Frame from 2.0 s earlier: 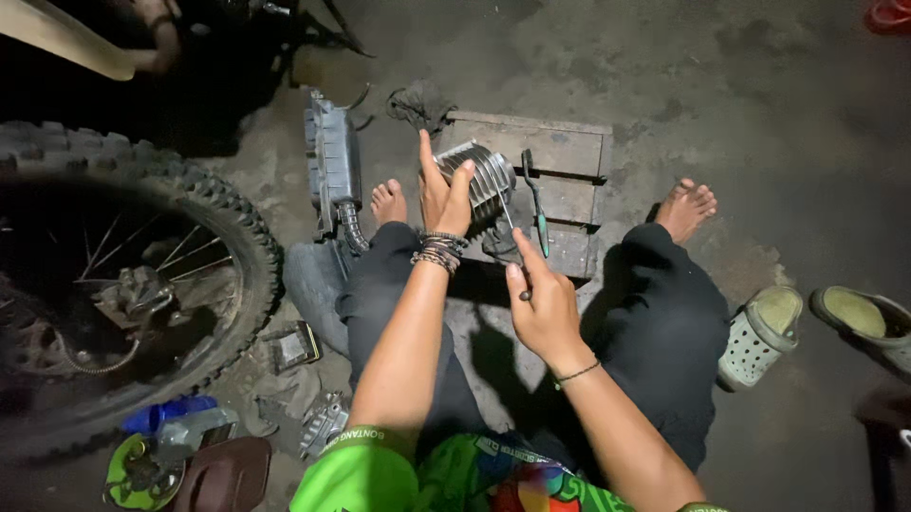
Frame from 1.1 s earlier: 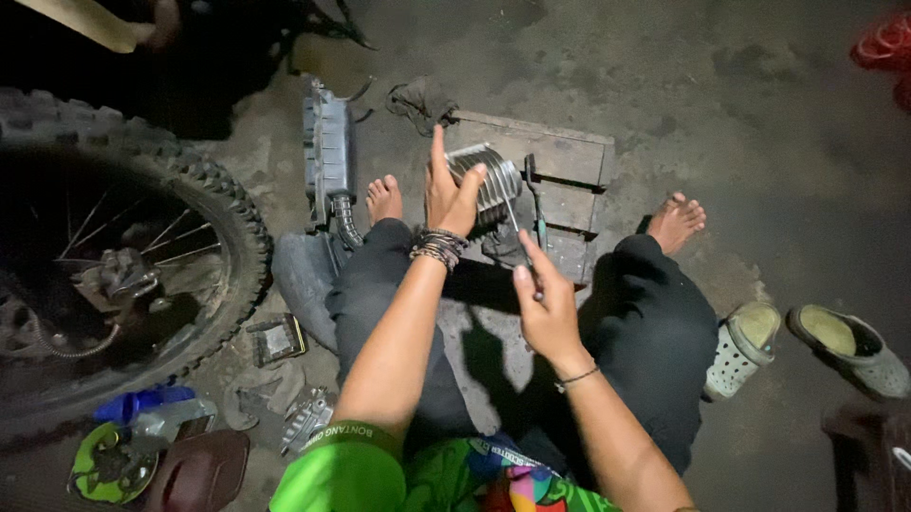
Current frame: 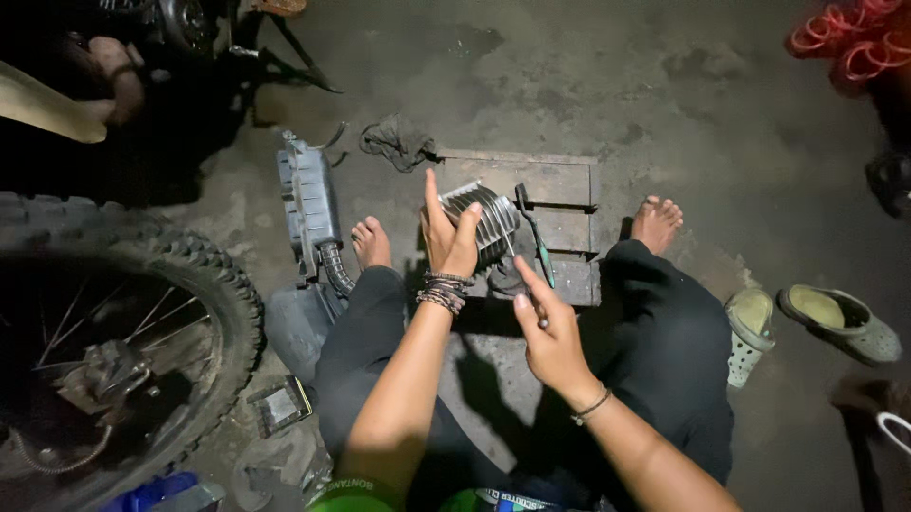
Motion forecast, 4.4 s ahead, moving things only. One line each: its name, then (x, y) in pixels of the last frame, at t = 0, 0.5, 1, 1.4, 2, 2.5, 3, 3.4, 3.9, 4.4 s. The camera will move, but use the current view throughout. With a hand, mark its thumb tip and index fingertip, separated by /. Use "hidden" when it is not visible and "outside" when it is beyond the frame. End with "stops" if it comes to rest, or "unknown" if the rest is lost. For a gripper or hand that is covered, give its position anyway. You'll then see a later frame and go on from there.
metal T-handle tool: (522, 276) (522, 283) (524, 284) (524, 285) (534, 267) (552, 264) (566, 267) (581, 285) (562, 250) (608, 242)
left hand: (479, 203)/(425, 166) (478, 209)/(433, 171) (473, 204)/(429, 169) (475, 205)/(428, 171) (496, 191)/(442, 162) (495, 184)/(453, 158) (487, 185)/(451, 157) (471, 192)/(442, 162) (474, 205)/(449, 164) (474, 208)/(447, 166)
right hand: (521, 302)/(517, 262) (515, 312)/(519, 270) (518, 315)/(520, 270) (520, 318)/(521, 271) (535, 298)/(527, 261) (559, 279)/(549, 251) (555, 276)/(544, 251) (551, 307)/(531, 264) (557, 318)/(519, 254) (597, 221)/(594, 208)

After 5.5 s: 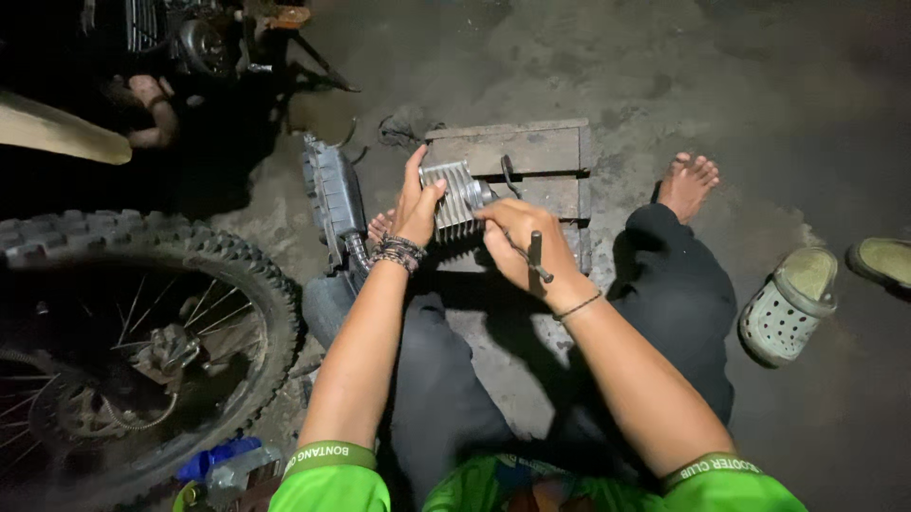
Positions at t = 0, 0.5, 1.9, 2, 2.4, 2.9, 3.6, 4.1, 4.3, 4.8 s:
metal T-handle tool: (524, 255) (522, 264) (532, 267) (532, 269) (539, 273) (537, 275) (535, 277) (538, 274) (536, 274) (543, 270)
left hand: (443, 181)/(426, 143) (452, 176)/(430, 140) (470, 185)/(439, 141) (474, 188)/(443, 142) (467, 185)/(438, 142) (472, 190)/(444, 141) (475, 190)/(446, 142) (471, 189)/(445, 140) (474, 191)/(446, 140) (480, 194)/(452, 141)
right hand: (489, 223)/(473, 220) (492, 234)/(480, 233) (496, 239)/(485, 238) (493, 243)/(481, 240) (498, 247)/(486, 243) (504, 250)/(487, 246) (501, 250)/(486, 247) (501, 245)/(489, 242) stops

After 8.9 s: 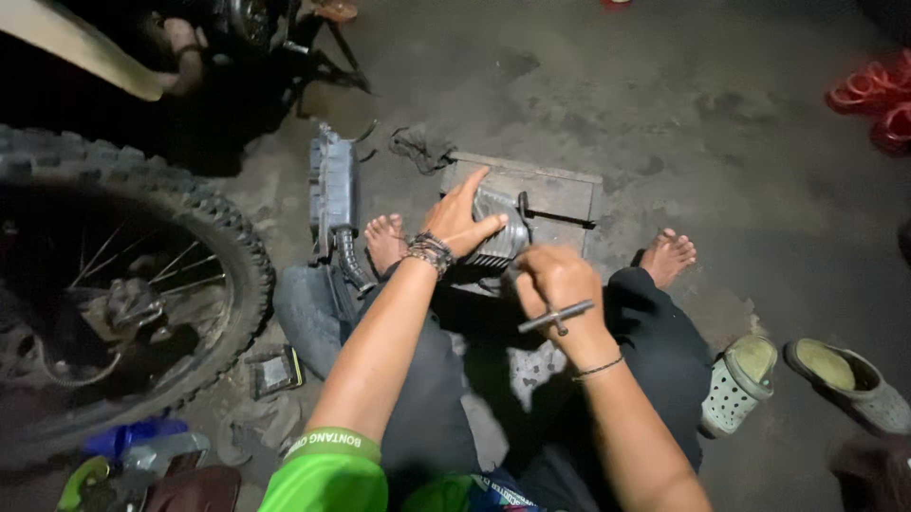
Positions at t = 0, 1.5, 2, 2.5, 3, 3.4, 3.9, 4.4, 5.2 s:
left hand: (506, 220)/(488, 168) (394, 227)/(382, 216) (506, 221)/(487, 167) stops

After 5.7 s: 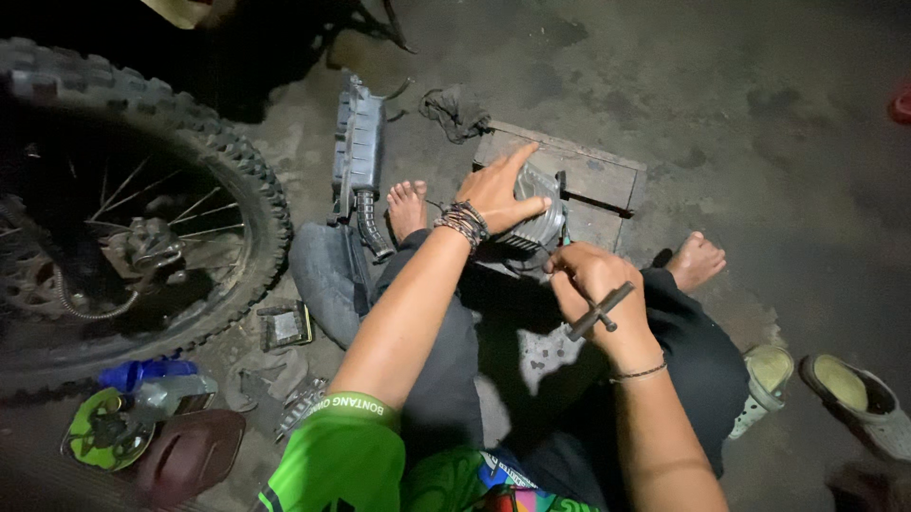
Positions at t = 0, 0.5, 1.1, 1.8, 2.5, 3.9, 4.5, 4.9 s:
metal T-handle tool: (588, 299) (587, 300) (595, 295) (589, 291) (587, 293) (564, 293) stops
right hand: (560, 271)/(551, 272) (562, 265)/(552, 260) (563, 268)/(552, 264) (555, 266)/(549, 262) (567, 253)/(551, 247) (549, 256)/(544, 251) (548, 262)/(544, 265) (551, 258)/(549, 255)

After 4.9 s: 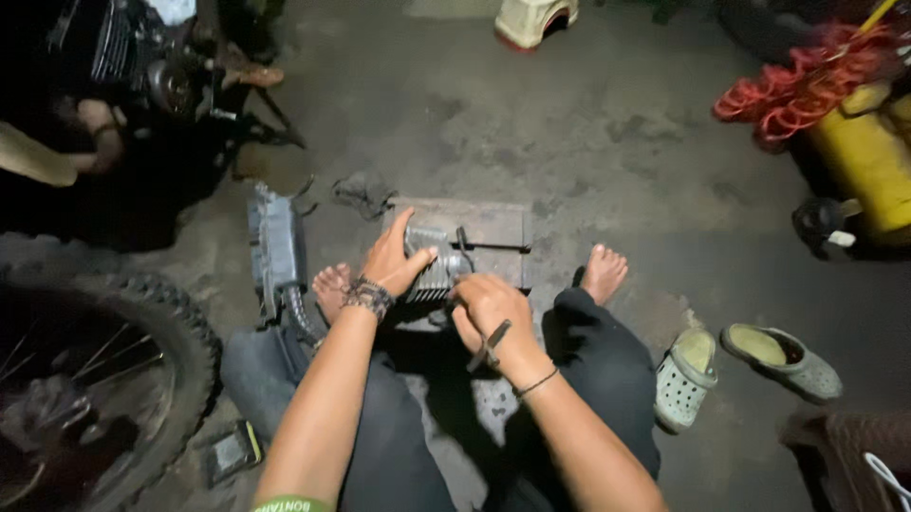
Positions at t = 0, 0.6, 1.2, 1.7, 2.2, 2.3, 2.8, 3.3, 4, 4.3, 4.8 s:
metal T-handle tool: (481, 336) (483, 332) (480, 334) (487, 342) (500, 343) (502, 342) (514, 342) (501, 342) stops
right hand: (460, 307)/(459, 305) (462, 309)/(460, 322) (461, 312)/(459, 318) (463, 320)/(462, 324) (469, 323)/(465, 323) (471, 314)/(465, 314) (475, 313)/(472, 310) (471, 314)/(464, 312) (469, 318)/(466, 321) (473, 315)/(466, 316) (472, 314)/(462, 315)

